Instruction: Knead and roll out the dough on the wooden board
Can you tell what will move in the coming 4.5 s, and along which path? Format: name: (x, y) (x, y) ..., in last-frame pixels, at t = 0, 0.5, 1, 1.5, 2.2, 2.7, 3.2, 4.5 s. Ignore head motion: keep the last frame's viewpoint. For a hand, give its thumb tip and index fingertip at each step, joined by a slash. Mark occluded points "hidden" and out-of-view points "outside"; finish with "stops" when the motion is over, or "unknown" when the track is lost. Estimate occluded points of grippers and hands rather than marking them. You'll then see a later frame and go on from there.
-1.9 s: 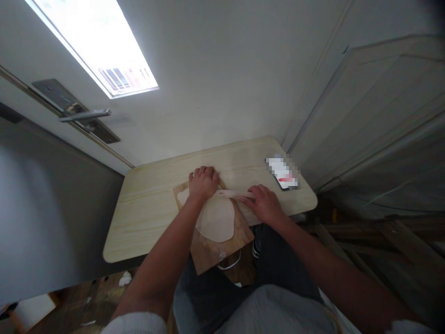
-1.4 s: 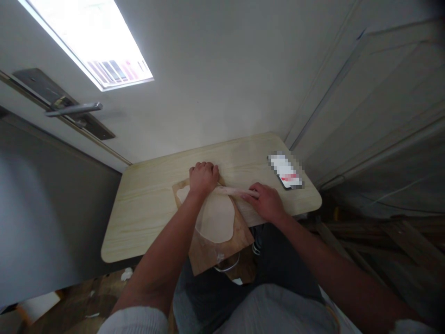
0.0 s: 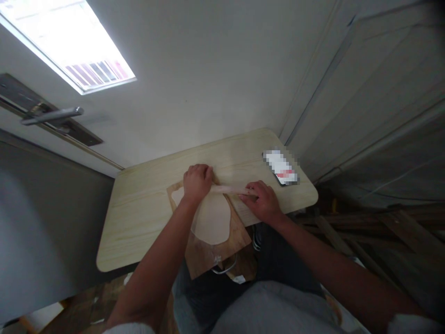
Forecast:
wooden rolling pin: (227, 189) (226, 190) (228, 188) (229, 185) (227, 190) (223, 199) (220, 219) (219, 190)
left hand: (210, 168)/(209, 170) (213, 169)/(210, 170) (214, 164)/(211, 169) (216, 161)/(213, 167) (213, 169)/(212, 166) (209, 187)/(207, 175) (200, 219)/(195, 202) (199, 219)/(187, 208)
right hand: (241, 197)/(246, 191) (241, 197)/(246, 192) (241, 195)/(246, 190) (242, 194)/(246, 188) (243, 195)/(245, 193) (239, 206)/(242, 200) (239, 230)/(236, 218) (232, 209)/(232, 206)

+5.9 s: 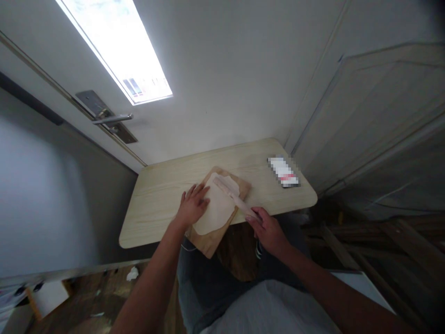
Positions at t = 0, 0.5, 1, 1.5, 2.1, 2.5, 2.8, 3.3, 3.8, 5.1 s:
wooden rolling pin: (236, 199) (244, 210) (246, 206) (247, 207) (250, 206) (251, 203) (253, 204) (257, 203) (259, 200) (243, 199)
wooden cutting board: (216, 210) (213, 208) (211, 202) (211, 200) stops
flat sheet of dough: (217, 204) (217, 200) (217, 195) (212, 196) (212, 196) (212, 196) (212, 196) (212, 196) (212, 196) (215, 196)
left hand: (208, 200)/(208, 189) (220, 210)/(212, 192) (217, 205)/(213, 188) (234, 177)/(232, 169) (242, 174)/(243, 174) (246, 170)/(247, 170) (248, 169)/(249, 169) (252, 167)/(251, 165) (257, 163)/(254, 162) (221, 206)/(215, 190)
right hand: (248, 217)/(248, 215) (258, 226)/(256, 223) (260, 222)/(258, 219) (260, 222)/(258, 219) (261, 221)/(260, 220) (263, 220)/(263, 220) (265, 220)/(264, 219) (269, 217)/(268, 217) (270, 213)/(270, 215) (257, 215)/(258, 218)

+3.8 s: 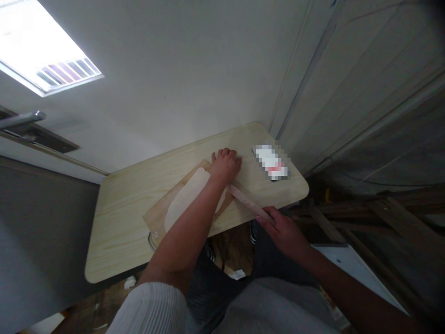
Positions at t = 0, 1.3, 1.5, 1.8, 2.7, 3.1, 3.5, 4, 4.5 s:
wooden rolling pin: (246, 201) (226, 206) (225, 209) (225, 219) (219, 220) (221, 218) (224, 214) (223, 213) (226, 218)
wooden cutting board: (193, 204) (193, 205) (193, 206) (196, 210) stops
flat sheet of dough: (192, 200) (196, 202) (196, 204) (200, 210) stops
left hand: (239, 156)/(237, 155) (202, 216)/(193, 198) (200, 221)/(195, 201) (191, 222)/(183, 202) (194, 194)/(195, 183) (196, 187)/(196, 178) (196, 181)/(197, 172) (195, 182)/(196, 179) (198, 187)/(196, 180)
right hand: (259, 218)/(259, 216) (244, 225)/(246, 224) (242, 226)/(244, 224) (242, 233)/(243, 227) (239, 231)/(242, 227) (243, 225)/(247, 225) (244, 218)/(246, 220) (245, 220)/(248, 222) (246, 229)/(249, 223)

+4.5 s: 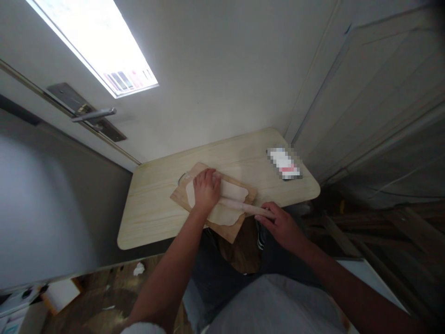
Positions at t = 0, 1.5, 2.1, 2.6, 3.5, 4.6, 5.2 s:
wooden rolling pin: (240, 206) (246, 200) (248, 197) (248, 194) (249, 189) (245, 202) (237, 217)
left hand: (217, 177)/(216, 172) (233, 173)/(229, 177) (234, 169)/(230, 175) (234, 167)/(230, 172) (237, 155)/(230, 165) (234, 174)/(233, 171) (222, 197)/(221, 184)
right hand: (258, 216)/(260, 213) (262, 209)/(263, 206) (263, 205)/(264, 202) (263, 201)/(264, 199) (264, 191)/(266, 196) (256, 213)/(262, 215) (249, 230)/(255, 232)

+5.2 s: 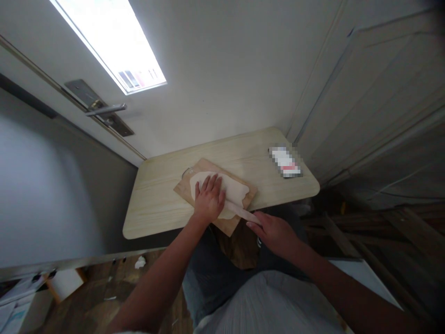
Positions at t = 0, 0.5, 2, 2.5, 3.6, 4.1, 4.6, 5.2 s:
wooden rolling pin: (238, 211) (237, 209) (238, 202) (237, 199) (241, 190) (243, 191) (243, 192) (241, 189)
wooden cutting board: (216, 196) (215, 196) (226, 199) stops
flat sheet of dough: (219, 195) (220, 193) (227, 202) stops
left hand: (224, 192)/(223, 179) (206, 196)/(197, 186) (217, 186)/(216, 176) (219, 178)/(219, 169) (222, 161)/(221, 160) (227, 170)/(224, 166) (229, 167)/(227, 163) (229, 163)/(227, 162)
right hand: (249, 223)/(255, 226) (251, 226)/(257, 230) (252, 205)/(259, 208) (254, 199)/(259, 205) (257, 195)/(261, 200) (257, 198)/(260, 199) (257, 197)/(259, 195) (252, 195)/(251, 191)

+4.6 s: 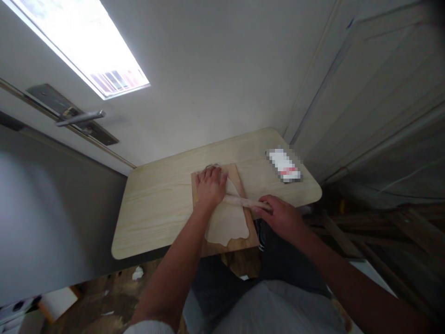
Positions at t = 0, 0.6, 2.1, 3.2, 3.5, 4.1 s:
wooden rolling pin: (241, 201) (238, 198) (244, 199) (250, 188) (250, 191) (243, 205)
left hand: (225, 174)/(222, 170) (225, 170)/(222, 168) (232, 175)/(229, 165) (238, 160)/(233, 153) (238, 162)/(234, 156) (228, 186)/(225, 176)
right hand: (256, 208)/(258, 204) (251, 205)/(249, 200) (261, 210)/(262, 204) (266, 193)/(266, 191) (266, 197)/(266, 193) (260, 216)/(258, 207)

